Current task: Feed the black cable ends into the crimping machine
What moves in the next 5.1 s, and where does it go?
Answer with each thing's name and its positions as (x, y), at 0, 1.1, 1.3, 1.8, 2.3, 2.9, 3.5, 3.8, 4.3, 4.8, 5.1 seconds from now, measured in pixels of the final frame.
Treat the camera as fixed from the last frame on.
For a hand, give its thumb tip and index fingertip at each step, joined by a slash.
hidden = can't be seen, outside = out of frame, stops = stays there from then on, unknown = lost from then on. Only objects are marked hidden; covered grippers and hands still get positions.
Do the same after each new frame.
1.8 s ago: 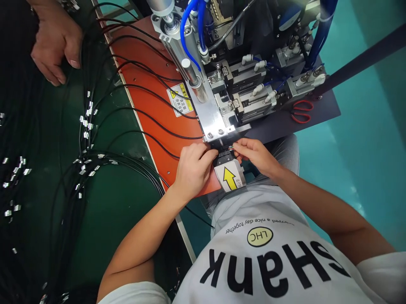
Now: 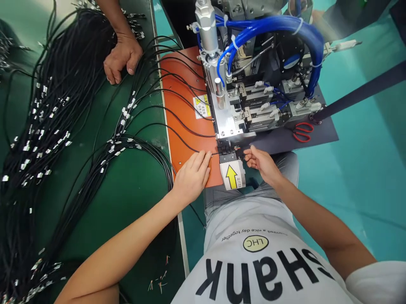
black cable: (168, 127) (170, 118) stops
black cable: hidden (158, 147) (156, 160) (171, 144) (173, 141) stops
left hand: (208, 167)/(211, 150) (199, 173)/(200, 175) (182, 168)/(181, 171) (232, 170)/(236, 167) (233, 163)/(237, 160) (231, 161)/(232, 159) (236, 159)/(237, 158) (234, 157)/(234, 157) (234, 157)/(232, 156) stops
right hand: (249, 145)/(243, 153) (248, 179)/(239, 167) (231, 184)/(226, 167) (238, 169)/(233, 167) (246, 152)/(243, 157) (236, 162)/(237, 159) (237, 160)/(238, 163) (235, 159)/(238, 162) (234, 159)/(236, 162) (235, 158)/(236, 160) (234, 156)/(236, 159)

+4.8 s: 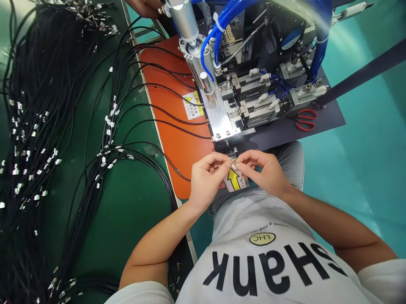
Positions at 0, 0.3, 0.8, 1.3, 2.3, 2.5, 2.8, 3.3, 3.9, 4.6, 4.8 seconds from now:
black cable: (162, 153) (162, 154) (163, 154) (165, 154) (166, 153) (167, 148) (167, 144) (168, 142) stops
left hand: (233, 162)/(231, 164) (234, 162)/(231, 165) (235, 164)/(231, 166) (234, 162)/(232, 165) (236, 176)/(239, 172) (225, 162)/(228, 159) (220, 157)/(230, 151) (221, 157)/(231, 150) (225, 159)/(231, 150) stops
right hand: (235, 165)/(237, 167) (235, 164)/(237, 165) (235, 164)/(237, 165) (235, 163)/(237, 164) (241, 169)/(244, 172) (239, 153)/(242, 156) (235, 146)/(239, 149) stops

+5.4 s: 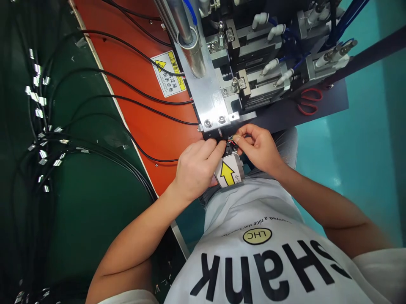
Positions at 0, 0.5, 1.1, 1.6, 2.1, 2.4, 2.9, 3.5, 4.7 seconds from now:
left hand: (218, 156)/(227, 143) (216, 157)/(226, 143) (216, 157)/(226, 143) (216, 155)/(224, 146) (215, 154)/(225, 146) (215, 152)/(225, 145) (217, 153)/(225, 145) (216, 154)/(226, 144) (199, 182)/(199, 159)
right hand: (233, 137)/(237, 140) (235, 137)/(235, 139) (235, 137)/(236, 139) (233, 137)/(232, 139) (236, 137)/(237, 140) (237, 135)/(237, 139) (239, 143)/(238, 146) (238, 136)/(238, 139) (254, 127)/(242, 139)

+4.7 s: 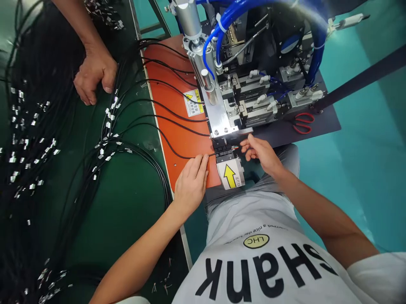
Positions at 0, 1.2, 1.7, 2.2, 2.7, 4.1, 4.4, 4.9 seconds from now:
black cable: (162, 135) (161, 116) stops
black cable: hidden (119, 161) (134, 182) (133, 190) (138, 182) (145, 170) stops
left hand: (206, 176)/(209, 158) (141, 201)/(149, 201) (163, 182)/(173, 175) (204, 186)/(209, 167) (228, 172)/(233, 171) (229, 162)/(231, 157) (230, 160)/(230, 158) (230, 158)/(228, 159)
right hand: (249, 136)/(241, 147) (263, 164)/(260, 162) (231, 188)/(226, 171) (225, 178)/(220, 175) (240, 166)/(237, 160) (235, 161)/(234, 165) stops

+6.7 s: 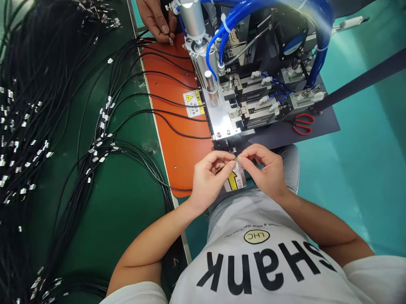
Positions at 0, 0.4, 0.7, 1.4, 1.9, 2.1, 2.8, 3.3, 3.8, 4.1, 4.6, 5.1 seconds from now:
black cable: (153, 177) (155, 162) (155, 156) (158, 153) (158, 152) (158, 152) (159, 151) (158, 152) (158, 152) (157, 152) stops
left hand: (236, 163)/(233, 160) (221, 160)/(228, 155) (218, 157)/(227, 151) (222, 156)/(230, 151) (223, 156)/(230, 150) (222, 157)/(230, 150) (223, 158)/(230, 150) (222, 156)/(231, 149) (222, 156)/(230, 150) (223, 156)/(231, 150) (223, 156)/(230, 150) (222, 155)/(228, 151)
right hand: (242, 158)/(241, 162) (236, 149)/(238, 152) (234, 146)/(237, 148) (235, 146)/(238, 149) (235, 146)/(238, 149) (236, 146)/(239, 149) (235, 146)/(238, 149) (235, 145)/(238, 149) (234, 144)/(238, 147) (236, 144)/(238, 152) (240, 150)/(239, 153) (242, 150)/(238, 146)

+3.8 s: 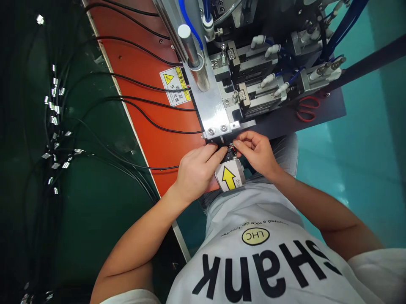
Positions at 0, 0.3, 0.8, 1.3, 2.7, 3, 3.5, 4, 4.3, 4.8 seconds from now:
black cable: (127, 161) (125, 161) (123, 162) (120, 163) (131, 178) (124, 140) (103, 153) stops
black cable: hidden hidden hidden hidden hidden hidden (129, 203) (122, 205) (117, 206) (111, 206)
left hand: (217, 158)/(227, 149) (218, 158)/(228, 149) (218, 158)/(227, 149) (217, 158)/(224, 151) (190, 186)/(202, 167) (193, 182)/(203, 165) (165, 251)/(163, 252) unknown
right hand: (231, 141)/(236, 145) (235, 141)/(236, 150) (239, 149)/(238, 152) (242, 149)/(237, 144) (236, 148)/(239, 153) (236, 147)/(237, 151) (266, 169)/(263, 170) (267, 195)/(264, 194) (257, 204)/(256, 202) (252, 210)/(252, 208)

